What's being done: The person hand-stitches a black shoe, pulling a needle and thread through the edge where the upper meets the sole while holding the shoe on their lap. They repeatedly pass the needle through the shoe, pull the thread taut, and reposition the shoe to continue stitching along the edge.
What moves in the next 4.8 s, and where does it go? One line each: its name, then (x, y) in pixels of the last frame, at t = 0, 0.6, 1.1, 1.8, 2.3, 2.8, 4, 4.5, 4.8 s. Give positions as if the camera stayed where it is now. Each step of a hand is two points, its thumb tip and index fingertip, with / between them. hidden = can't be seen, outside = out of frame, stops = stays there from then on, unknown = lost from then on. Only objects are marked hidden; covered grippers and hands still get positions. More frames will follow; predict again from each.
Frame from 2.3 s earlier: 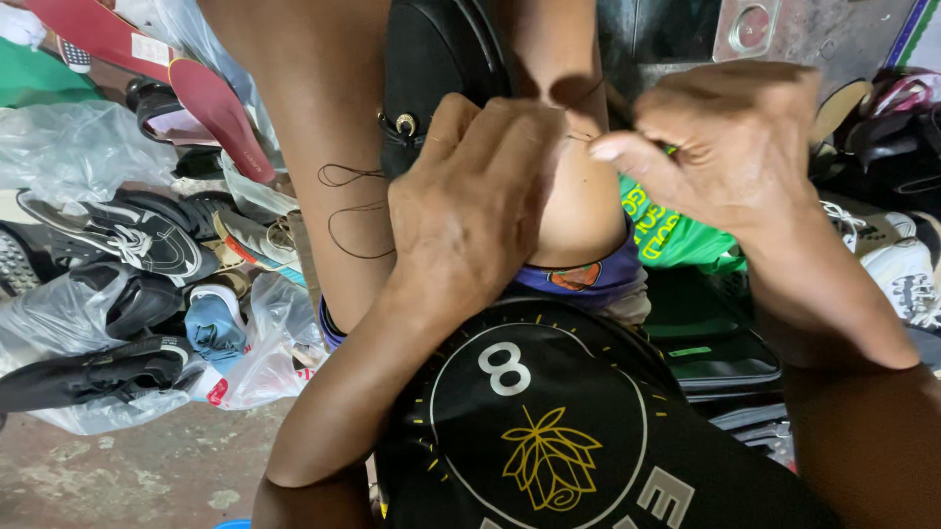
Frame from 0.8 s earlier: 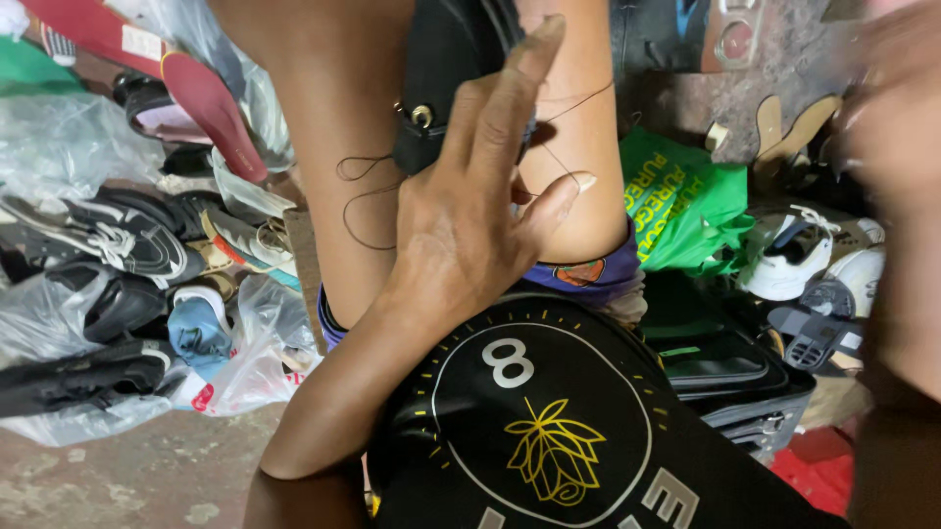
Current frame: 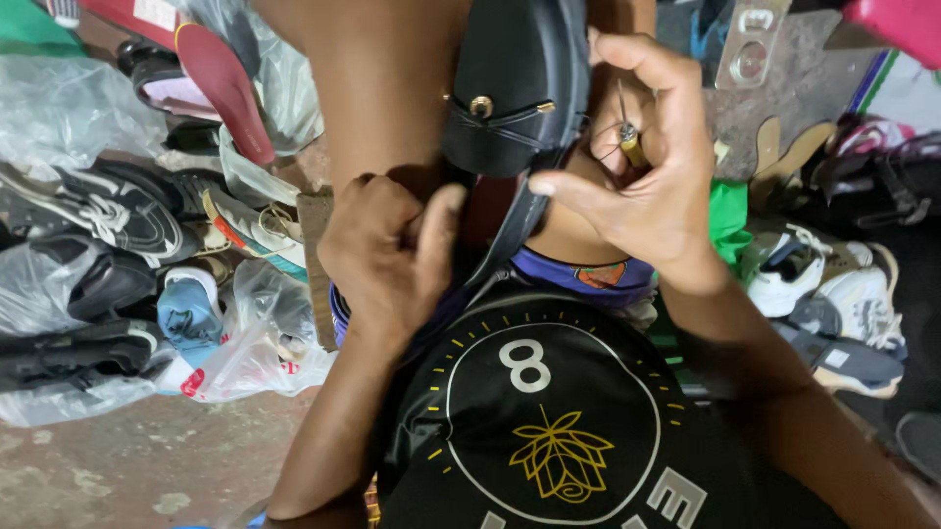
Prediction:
black loafer with gold ornament: (515, 118) (505, 112) (510, 112) (507, 108) (505, 112) (507, 107) (508, 108) (498, 94) (510, 122)
stitching awl with yellow handle: (629, 138) (618, 119) (622, 120) (622, 114) (607, 128) (610, 126) (692, 105) (575, 122) (607, 118)
black thread: (606, 132) (372, 156) (604, 116) (466, 161) (386, 187) (391, 170) (356, 210) (354, 209) (363, 207)
left hand: (446, 195)/(409, 232) (231, 170)/(237, 156) (442, 161)/(413, 166) (445, 166)/(429, 149) (247, 209)/(241, 268) (485, 181)/(460, 121) (485, 190)/(473, 168) (498, 198)/(474, 218) (519, 239)/(503, 218)
right hand: (541, 187)/(620, 64) (521, 167)/(596, 50) (524, 164)/(598, 50) (524, 162)/(596, 51) (523, 162)/(595, 57) (520, 168)/(593, 42) (672, 111)/(661, 115) (531, 83)/(558, 108) (573, 69)/(578, 101)

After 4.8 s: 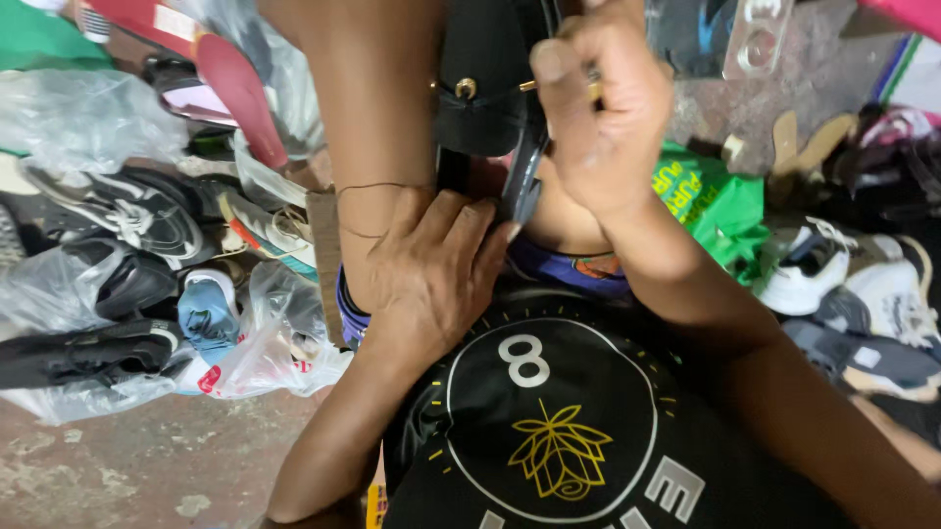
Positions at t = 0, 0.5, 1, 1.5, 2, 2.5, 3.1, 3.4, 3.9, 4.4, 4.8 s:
black loafer with gold ornament: (493, 91) (527, 158) (540, 156) (547, 137) (556, 135) (546, 144) (534, 135) (540, 180) (510, 199) (521, 178) (522, 162)
stitching awl with yellow handle: (594, 88) (607, 230) (605, 184) (606, 178) (612, 185) (605, 189) (595, 204) (588, 259) (604, 240) (624, 216) (618, 196)
black thread: (360, 191) (742, 142) stops
left hand: (512, 216)/(496, 196) (517, 120)/(473, 149) outside/(381, 14) (417, 24)/(395, 27) (419, 25)/outside (444, 34)/(421, 22) (465, 56)/(461, 49) (482, 189)/(463, 159) (514, 219)/(471, 123) (523, 217)/(481, 127) (523, 214)/(476, 140)
right hand: (557, 40)/(565, 73) (543, 271)/(599, 169) (582, 210)/(584, 143) (566, 194)/(586, 125) (561, 200)/(589, 127) (560, 205)/(582, 133) (527, 240)/(577, 156) (515, 285)/(570, 210) (548, 316)/(560, 270) (615, 207)/(592, 177) (622, 195)/(589, 170)

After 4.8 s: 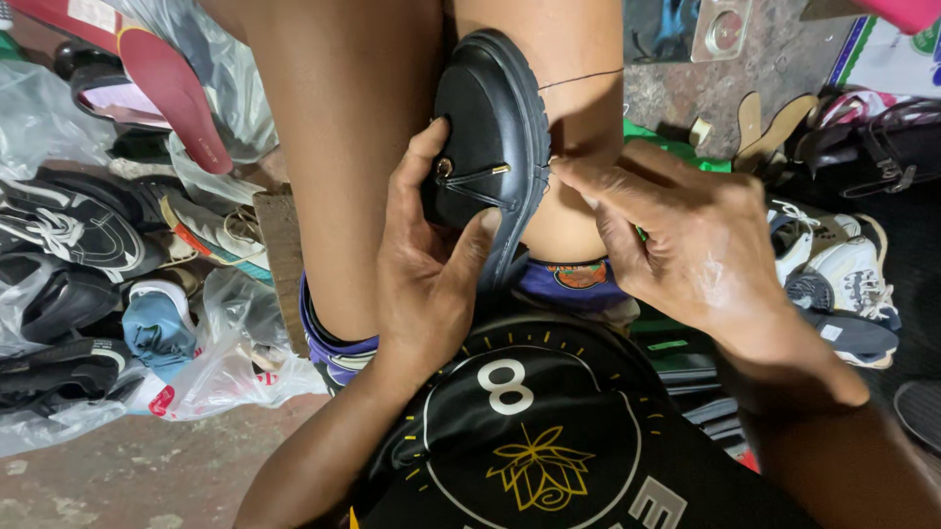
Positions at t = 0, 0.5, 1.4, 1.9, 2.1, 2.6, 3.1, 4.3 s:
black loafer with gold ornament: (490, 159) (473, 138) (582, 145) (605, 151) (589, 150) (520, 152) (503, 151) (487, 146)
stitching awl with yellow handle: (595, 194) (579, 161) (677, 138) (698, 150) (684, 152) (628, 172) (585, 165) (640, 117)
black thread: (581, 78) (581, 78) hidden hidden hidden (612, 74) (607, 69) (576, 128)
left hand: (494, 217)/(437, 135) (482, 210)/(415, 127) (509, 246)/(477, 118) (467, 234)/(452, 234) (437, 281)/(435, 289) (485, 228)/(497, 220) (505, 214)/(510, 208) (468, 255)/(476, 229)
right hand: (599, 192)/(564, 166) (584, 156)/(551, 148) (645, 145)/(657, 144) (667, 150)/(680, 142) (656, 156)/(667, 146) (604, 179)/(598, 164) (603, 161)/(606, 155) (635, 138)/(694, 119)

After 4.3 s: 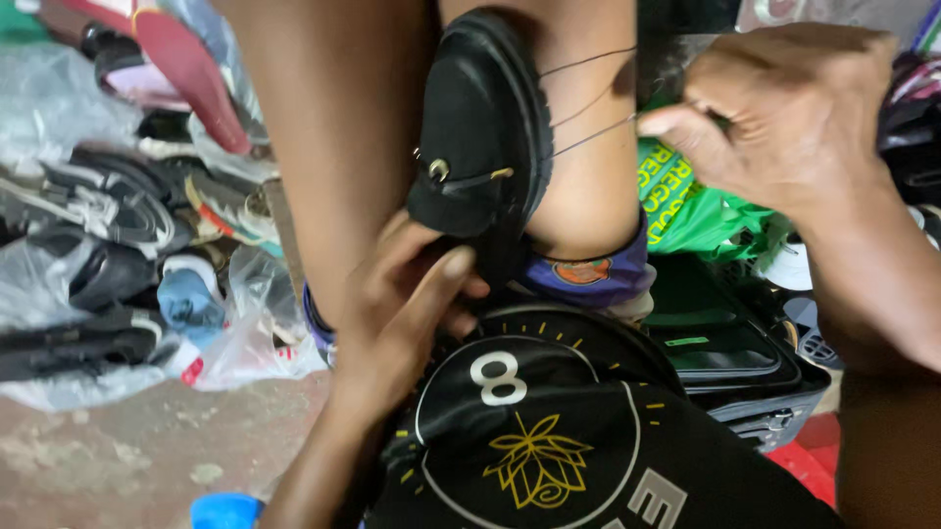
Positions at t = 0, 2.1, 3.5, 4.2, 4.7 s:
stitching awl with yellow handle: (654, 113) hidden hidden (634, 168) (594, 169)
black thread: (591, 118) (593, 168) (593, 125) (575, 170) (572, 160)
left hand: (459, 262)/(470, 233) (447, 207)/(457, 179) (573, 222)/(543, 73) (417, 261)/(419, 220) (380, 266)/(371, 298)
right hand: (646, 138)/(717, 116) (744, 66)/(785, 31) (782, 68)/(791, 29) (591, 196)/(608, 95) (504, 205)/(551, 107)

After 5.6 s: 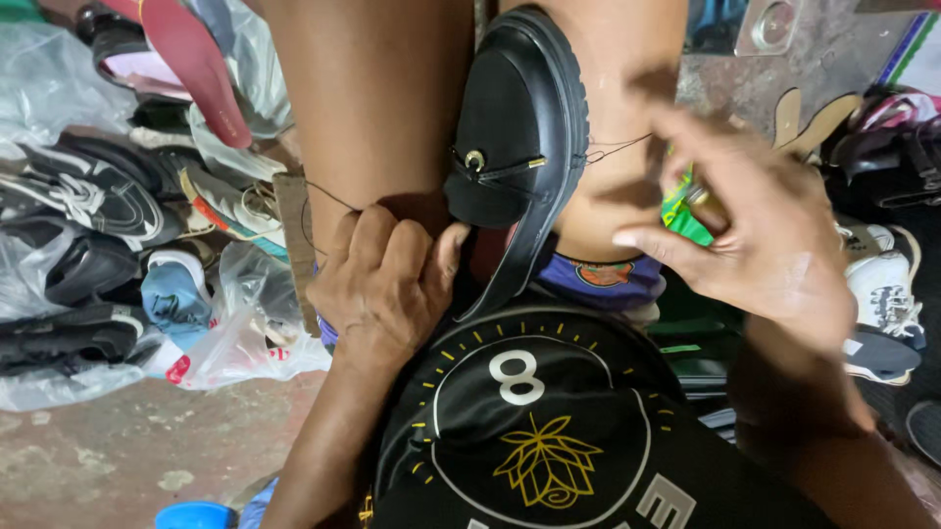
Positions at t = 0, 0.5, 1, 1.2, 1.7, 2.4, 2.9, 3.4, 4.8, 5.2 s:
black loafer with gold ornament: (518, 147) (518, 147) (504, 142) (495, 137) (510, 147) (519, 134) (523, 137) (513, 136) (545, 140) (540, 151)
stitching awl with yellow handle: (694, 194) (685, 169) (585, 161) (568, 154) (753, 105) (600, 152) (590, 140) (573, 144) (656, 153) (624, 157)
black thread: (617, 147) (608, 166) (324, 208) (314, 213) (350, 247) (350, 247) (350, 247) (350, 247) (362, 246) (614, 169)
left hand: (458, 224)/(416, 250) (419, 265)/(411, 255) (466, 233)/(433, 267) (458, 248)/(427, 282) (511, 269)/(489, 224) (538, 243)/(534, 189) (542, 245)/(545, 192) (528, 247)/(524, 213) (473, 248)/(495, 251) (523, 223)/(541, 210)
right hand: (615, 236)/(645, 102) (632, 172)/(649, 170) (537, 136)/(566, 159) (522, 118)/(549, 144) (780, 60)/(742, 67) (624, 162)/(604, 139) (667, 157)/(611, 137) (618, 139)/(622, 148) (645, 155)/(627, 144) (665, 175)/(638, 154)

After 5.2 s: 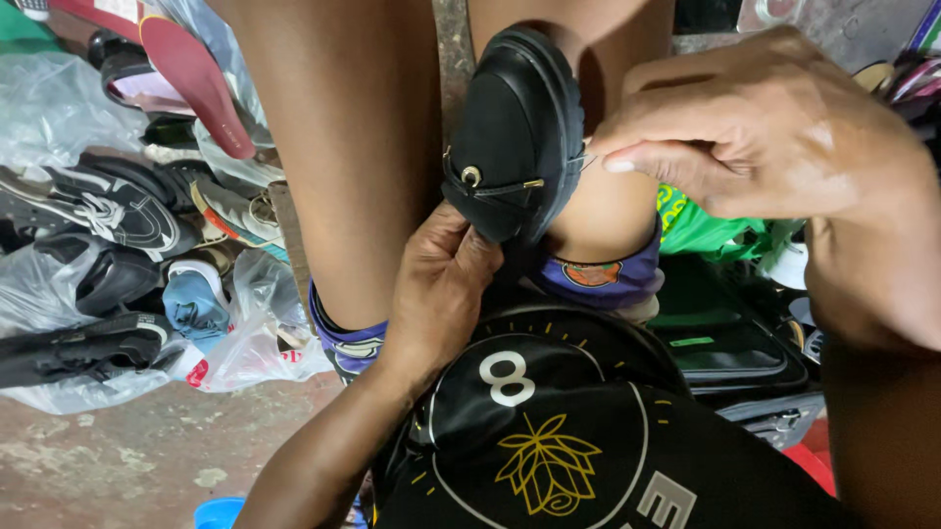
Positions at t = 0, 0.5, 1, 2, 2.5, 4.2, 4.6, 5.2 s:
black loafer with gold ornament: (515, 147) (513, 147) (512, 153) (487, 145) (467, 100) (467, 100) (467, 100) (484, 145)
stitching awl with yellow handle: (591, 150) (585, 148) (595, 143) (614, 133) (657, 112) hidden (667, 209) (629, 140)
black thread: (588, 162) (587, 162) (586, 147) (585, 118) (595, 124) (576, 197) (570, 189) (578, 147)
left hand: (498, 220)/(517, 207) (502, 224)/(515, 218) (497, 229)/(512, 220) (482, 210)/(492, 233) (441, 241)/(413, 215) (596, 227)/(536, 66) (587, 214)/(531, 54) (458, 257)/(438, 217)
right hand: (634, 165)/(605, 146) (656, 170)/(594, 144) (636, 174)/(600, 155) (571, 156)/(648, 111) (661, 123)/(739, 123) unknown

